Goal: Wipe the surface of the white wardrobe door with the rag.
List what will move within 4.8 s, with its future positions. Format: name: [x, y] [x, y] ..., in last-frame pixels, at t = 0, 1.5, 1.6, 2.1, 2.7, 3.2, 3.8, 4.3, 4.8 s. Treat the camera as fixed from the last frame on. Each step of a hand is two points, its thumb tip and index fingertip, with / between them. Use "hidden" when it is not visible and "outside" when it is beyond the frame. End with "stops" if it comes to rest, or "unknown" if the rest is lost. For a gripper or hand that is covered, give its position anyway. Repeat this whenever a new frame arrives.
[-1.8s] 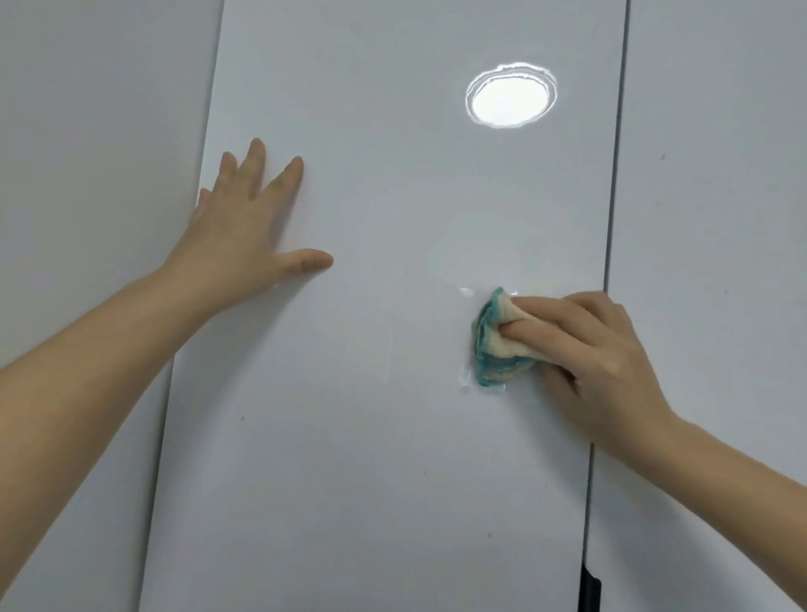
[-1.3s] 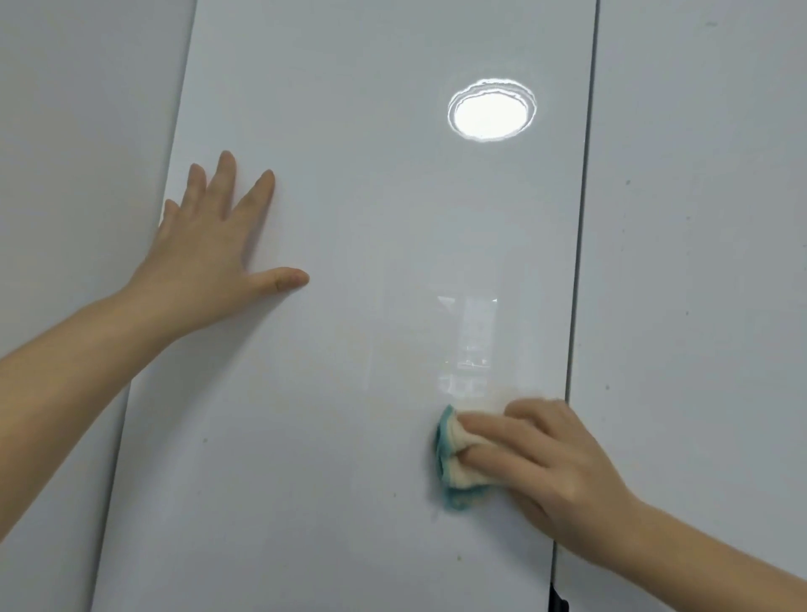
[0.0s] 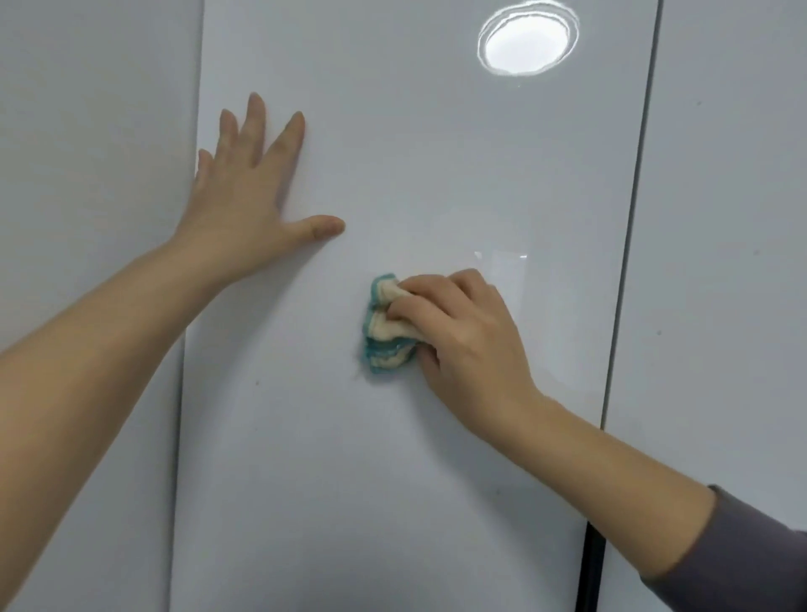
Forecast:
cream rag with teal trim: [390, 324] [186, 456] [214, 423] [346, 393] [473, 403] [508, 435] [475, 499] [423, 493] [331, 553]
left hand: [338, 220]/[292, 114] [286, 235]/[289, 123] [289, 235]/[288, 121] [307, 279]/[281, 167] [320, 312]/[268, 211] [319, 318]/[269, 218] [318, 327]/[268, 228] [314, 328]/[267, 230] [300, 337]/[266, 234]
right hand: [426, 307]/[402, 306] [205, 442]/[203, 447] [242, 407]/[228, 409] [385, 372]/[355, 380] [521, 388]/[479, 388] [555, 439]/[507, 428] [516, 481]/[476, 479] [460, 488]/[422, 486] [367, 528]/[332, 540]

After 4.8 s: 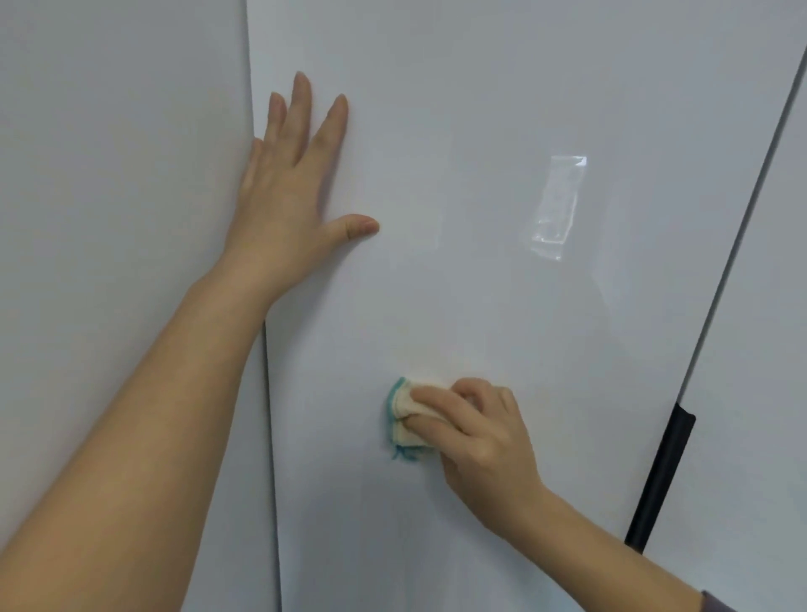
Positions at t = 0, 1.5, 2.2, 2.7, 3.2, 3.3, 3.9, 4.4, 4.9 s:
cream rag with teal trim: [414, 418] [306, 466] [457, 474] [543, 440] [548, 439] [528, 470] [577, 529] [527, 524] [509, 397]
left hand: [373, 217]/[333, 93] [341, 226]/[328, 112] [383, 337]/[344, 241] [382, 340]/[343, 247] [382, 341]/[344, 255] [384, 348]/[346, 263] [528, 573]/[522, 534] [523, 547]/[500, 495] [505, 414]/[506, 380]
right hand: [448, 398]/[413, 408] [325, 456]/[317, 460] [493, 457]/[460, 461] [583, 420]/[549, 428] [579, 431]/[553, 427] [564, 467]/[527, 459] [572, 526]/[598, 489] [552, 555]/[564, 500] [687, 449]/[683, 444]

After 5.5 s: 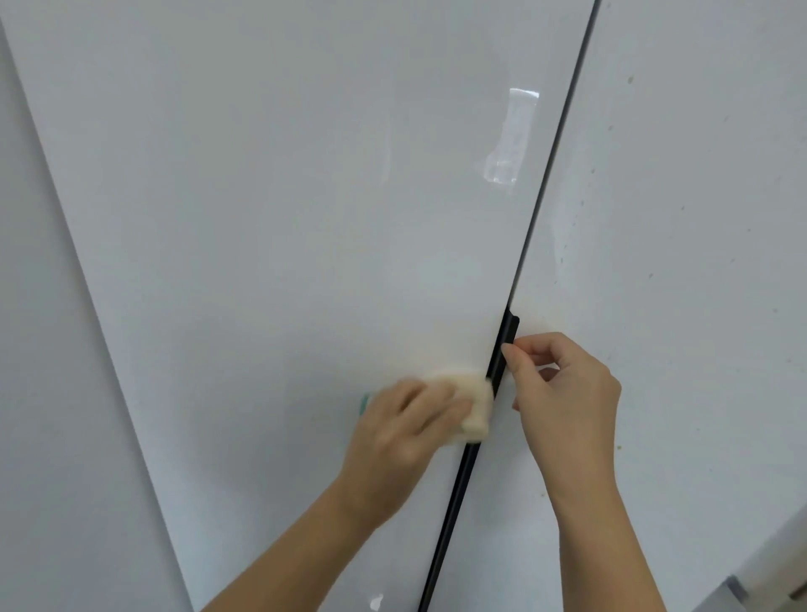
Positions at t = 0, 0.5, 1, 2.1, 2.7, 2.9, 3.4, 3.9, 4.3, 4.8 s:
cream rag with teal trim: [448, 406] [408, 379] [244, 341] [213, 351] [453, 410] [438, 435] [492, 340] [502, 368] [472, 455] [435, 467]
left hand: [439, 393]/[458, 386] [381, 370]/[406, 365] [224, 346]/[233, 324] [205, 372]/[189, 322] [425, 404]/[446, 391] [427, 424]/[446, 415] [464, 341]/[484, 296] [469, 372]/[487, 334] [449, 461]/[462, 429] [414, 466]/[431, 428]
right hand: [508, 344]/[506, 352] [507, 343]/[507, 351] [509, 342]/[506, 350] [507, 345]/[507, 358] [502, 364]/[502, 374] [494, 385]/[494, 395] [530, 361]/[519, 362] [526, 339]/[524, 345] [489, 429]/[487, 440] [491, 413]/[489, 410]

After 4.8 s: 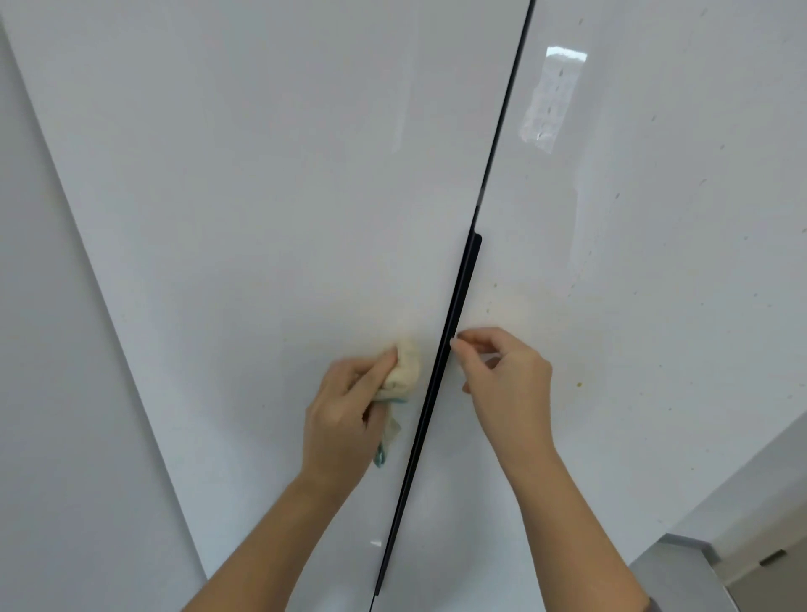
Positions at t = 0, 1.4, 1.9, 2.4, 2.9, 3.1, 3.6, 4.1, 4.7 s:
cream rag with teal trim: [396, 385] [181, 302] [428, 364] [189, 323] [119, 320] [124, 314] [233, 260] [378, 276] [353, 386]
left hand: [377, 384]/[395, 348] [173, 325]/[160, 294] [408, 374]/[417, 351] [180, 337]/[173, 310] [98, 341]/[98, 314] [113, 331]/[113, 308] [204, 287]/[219, 244] [394, 260]/[407, 259] [356, 379]/[357, 362]
right hand: [455, 338]/[455, 337] [454, 322]/[456, 336] [457, 323]/[453, 334] [461, 324]/[455, 335] [460, 325]/[457, 337] [458, 325]/[456, 336] [460, 325]/[455, 336] [458, 325]/[454, 337] [444, 369]/[447, 345]

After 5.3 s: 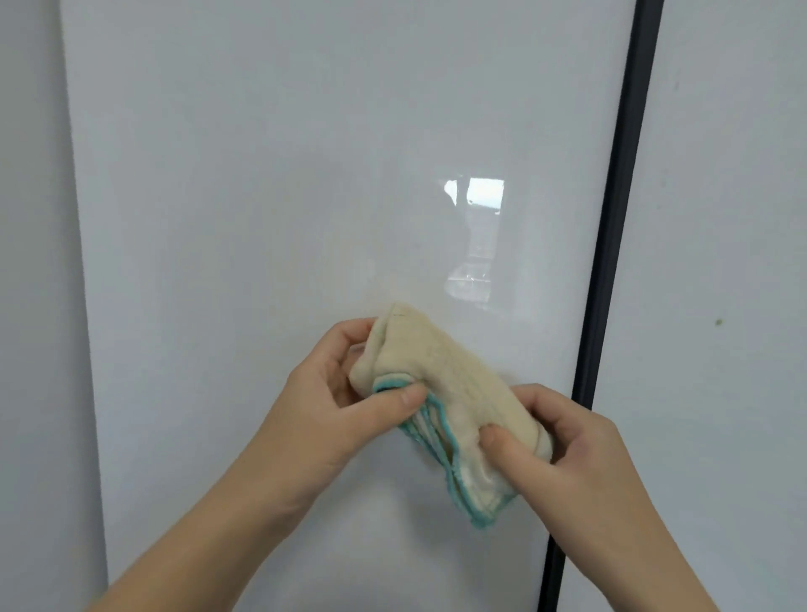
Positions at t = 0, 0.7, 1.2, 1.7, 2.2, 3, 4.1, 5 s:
cream rag with teal trim: [448, 404] [462, 443] [482, 354] [493, 208] [481, 216] [422, 291] [232, 310] [117, 292]
left hand: [425, 398]/[410, 335] [404, 435]/[367, 359] [435, 357]/[454, 295] [203, 110]/[218, 24] [200, 123]/[193, 0] [194, 139]/outside stops
right hand: [477, 438]/[470, 415] [508, 440]/[566, 399] [482, 393]/[520, 326] [544, 252]/[514, 191] [511, 239]/[490, 208] [454, 279]/[428, 267] [288, 293]/[255, 290] [167, 272]/[131, 274]

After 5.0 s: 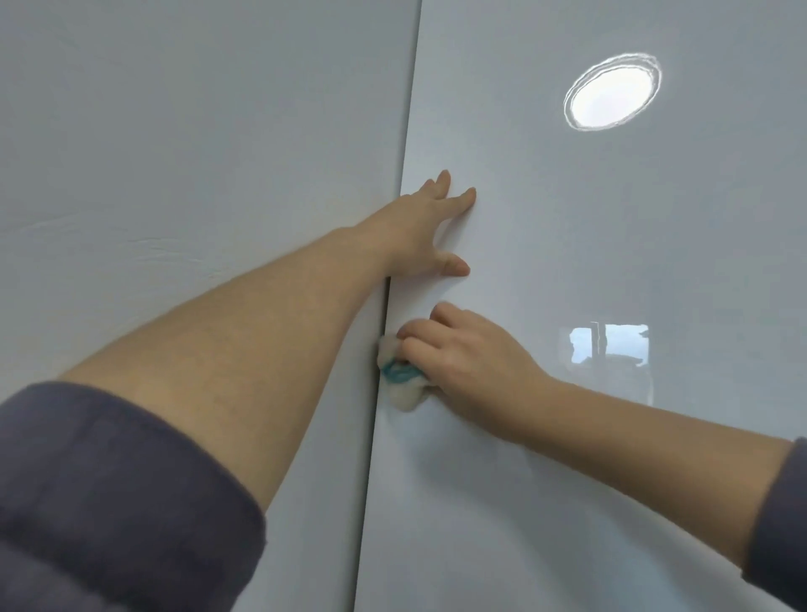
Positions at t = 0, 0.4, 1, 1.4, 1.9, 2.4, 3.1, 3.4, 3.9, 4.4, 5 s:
cream rag with teal trim: [401, 372] [396, 401] [481, 449] [576, 400] [648, 419] [723, 512] [790, 439] [804, 552] [720, 553] [636, 599] [537, 589]
left hand: [468, 265]/[472, 181] [466, 265]/[468, 181] [473, 296]/[468, 183] [474, 298]/[469, 201] [490, 333]/[484, 243] [508, 372]/[484, 248] stops
right hand: [435, 359]/[414, 359] [434, 384]/[414, 390] [520, 414]/[500, 428] [627, 393]/[594, 395] [709, 390]/[670, 407] [779, 475]/[743, 486] outside outside [765, 519]/[744, 528] [693, 550]/[647, 569] [570, 554]/[548, 570]

